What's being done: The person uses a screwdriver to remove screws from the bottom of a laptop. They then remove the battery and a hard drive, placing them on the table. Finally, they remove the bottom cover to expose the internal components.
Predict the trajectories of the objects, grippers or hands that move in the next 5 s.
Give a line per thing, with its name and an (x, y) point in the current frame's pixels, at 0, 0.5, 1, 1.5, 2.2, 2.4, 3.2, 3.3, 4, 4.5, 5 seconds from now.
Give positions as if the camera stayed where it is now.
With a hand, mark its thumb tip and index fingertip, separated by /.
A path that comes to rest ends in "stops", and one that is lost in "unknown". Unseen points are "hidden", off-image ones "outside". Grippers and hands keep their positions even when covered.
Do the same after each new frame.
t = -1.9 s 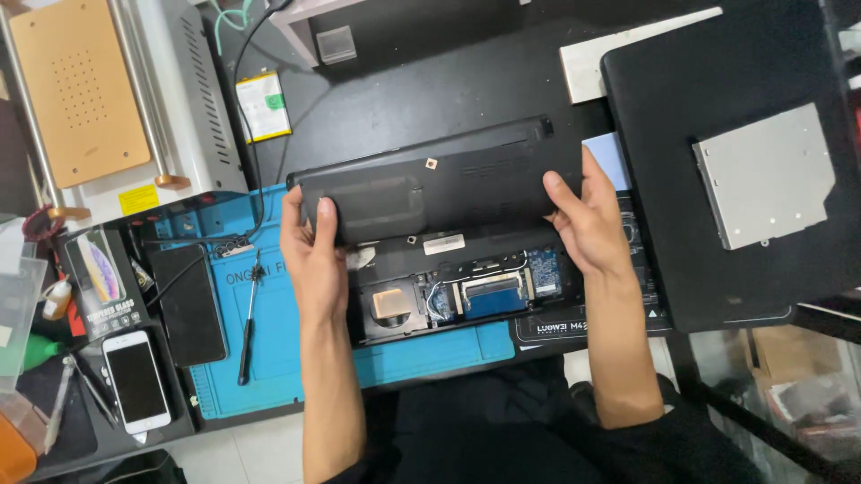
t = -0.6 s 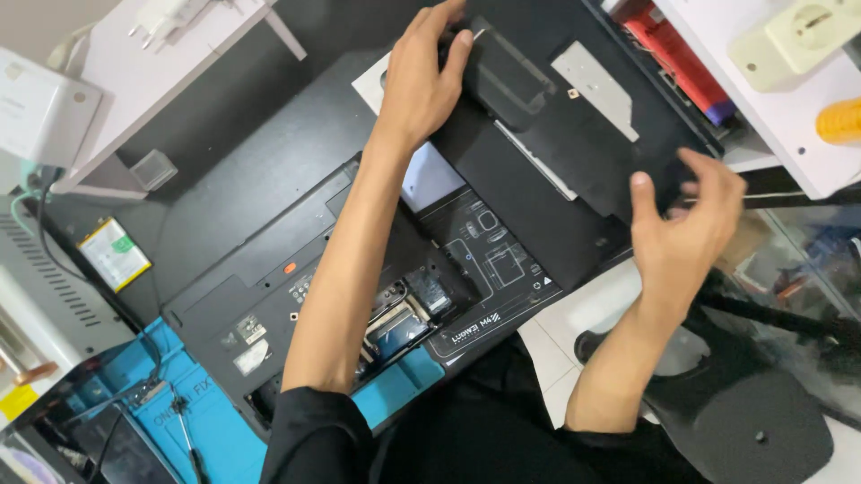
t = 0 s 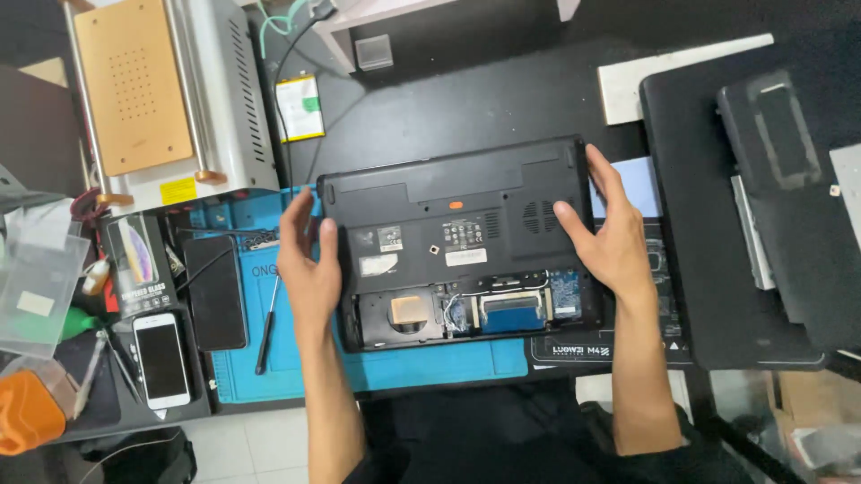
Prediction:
black laptop with open compartment: (460, 242) (431, 245) (426, 209) (424, 200) (419, 198) (430, 199) (413, 199) stops
thin white antenna wire: (457, 297) (457, 297) (457, 297) (457, 297) (457, 297) (457, 297) (457, 297) (457, 297) (457, 297) (414, 252) (413, 252)
left hand: (330, 219)/(305, 191) (330, 240)/(288, 199) (322, 200)/(278, 155) (327, 184)/(309, 147) (333, 176)/(316, 138) (337, 178)/(319, 141) (415, 246)/(388, 258) (421, 264)/(393, 269) (431, 270)/(405, 275) (425, 261)/(410, 267) (422, 261)/(408, 271)
right hand: (558, 207)/(592, 148) (543, 204)/(572, 139) (545, 160)/(568, 95) (516, 128)/(538, 74) (513, 121)/(526, 82) (517, 116)/(529, 79) (461, 221)/(454, 206) (461, 231)/(451, 216) (460, 245)/(450, 227) stops

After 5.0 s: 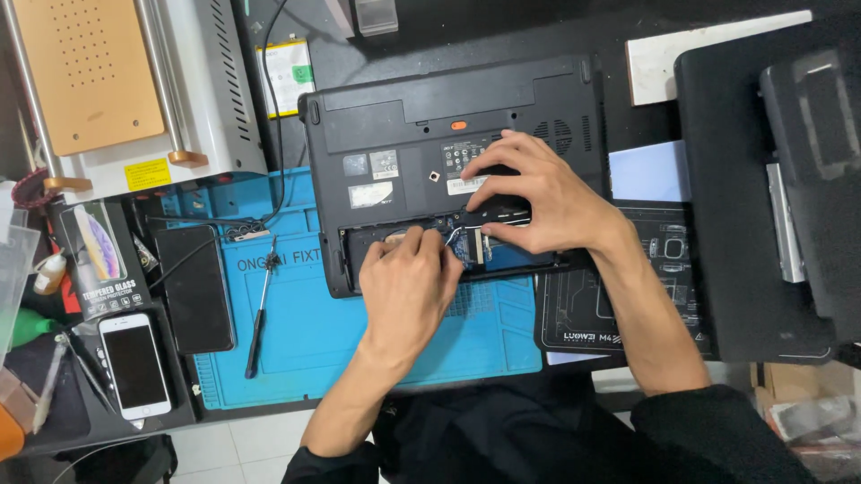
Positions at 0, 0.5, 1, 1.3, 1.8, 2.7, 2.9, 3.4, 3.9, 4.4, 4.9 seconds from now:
thin white antenna wire: (455, 231) (457, 228) (459, 230) (453, 232) (463, 227) (470, 227) (469, 224) (480, 231) (483, 230) (488, 226) (489, 225)
left hand: (448, 248)/(433, 258) (434, 228)/(428, 226) (447, 240)/(443, 233) (446, 232)/(441, 224) (453, 227)/(449, 217) (449, 230)/(458, 223) (447, 227)/(454, 221) (472, 238)/(475, 223) (479, 227)/(478, 213) (480, 222)/(480, 210) (485, 215)/(485, 207)
right hand: (488, 234)/(479, 209) (493, 236)/(471, 215) (499, 220)/(483, 210) (502, 217)/(490, 210) (500, 222)/(490, 215) (493, 226)/(484, 217) (496, 227)/(485, 219) (501, 218)/(490, 191) stops

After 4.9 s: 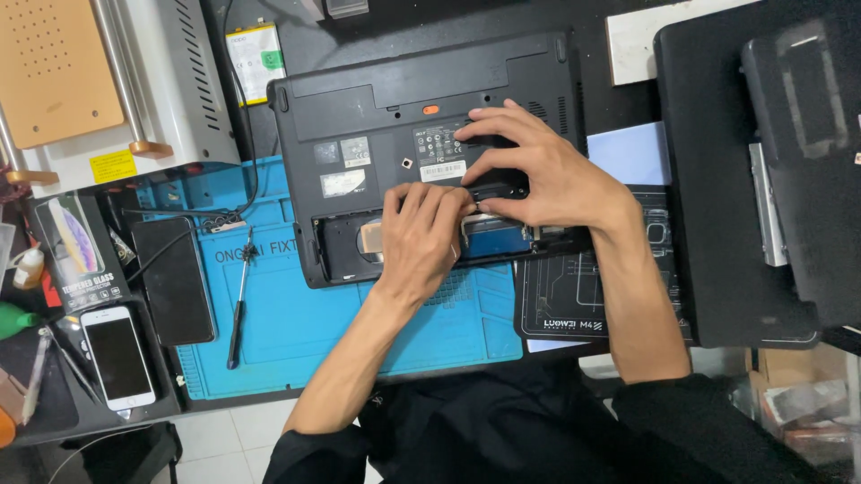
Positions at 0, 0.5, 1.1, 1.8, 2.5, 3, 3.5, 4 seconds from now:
thin white antenna wire: (468, 215) (471, 213) (491, 213) (501, 208) (517, 253) (524, 254) (544, 266) (449, 203)
left hand: (467, 205)/(466, 197) (466, 210)/(466, 201) (486, 216)/(487, 203) (496, 207)/(492, 200) (522, 243)/(517, 239) (525, 249)/(521, 249) (551, 280)/(544, 271) (447, 264)/(452, 246)
right hand: (483, 213)/(472, 186) (489, 207)/(475, 185) (516, 204)/(488, 152) (524, 195)/(496, 145) (533, 178)/(510, 136) (531, 186)/(506, 137) (532, 190)/(506, 135) (511, 195)/(488, 135)

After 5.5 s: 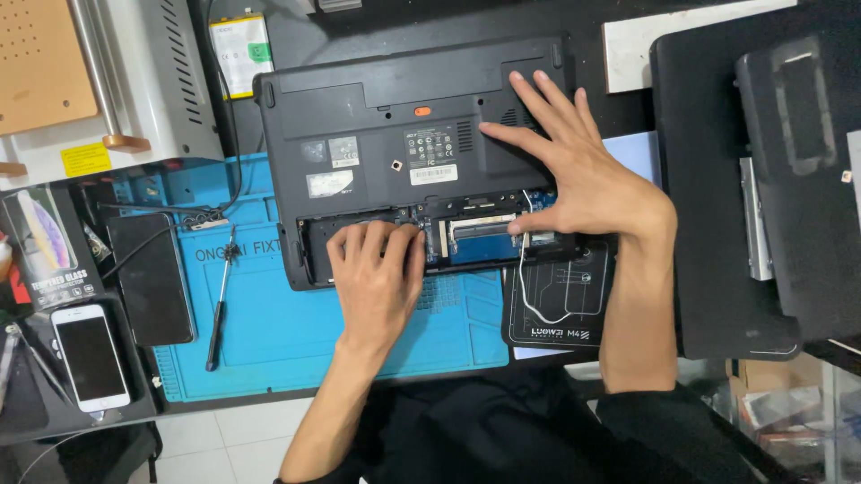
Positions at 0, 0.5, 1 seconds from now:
left hand: (420, 238)/(414, 231) (399, 250)/(397, 231) (326, 247)/(295, 208)
right hand: (513, 239)/(484, 131) (514, 225)/(486, 118) (507, 217)/(489, 108)

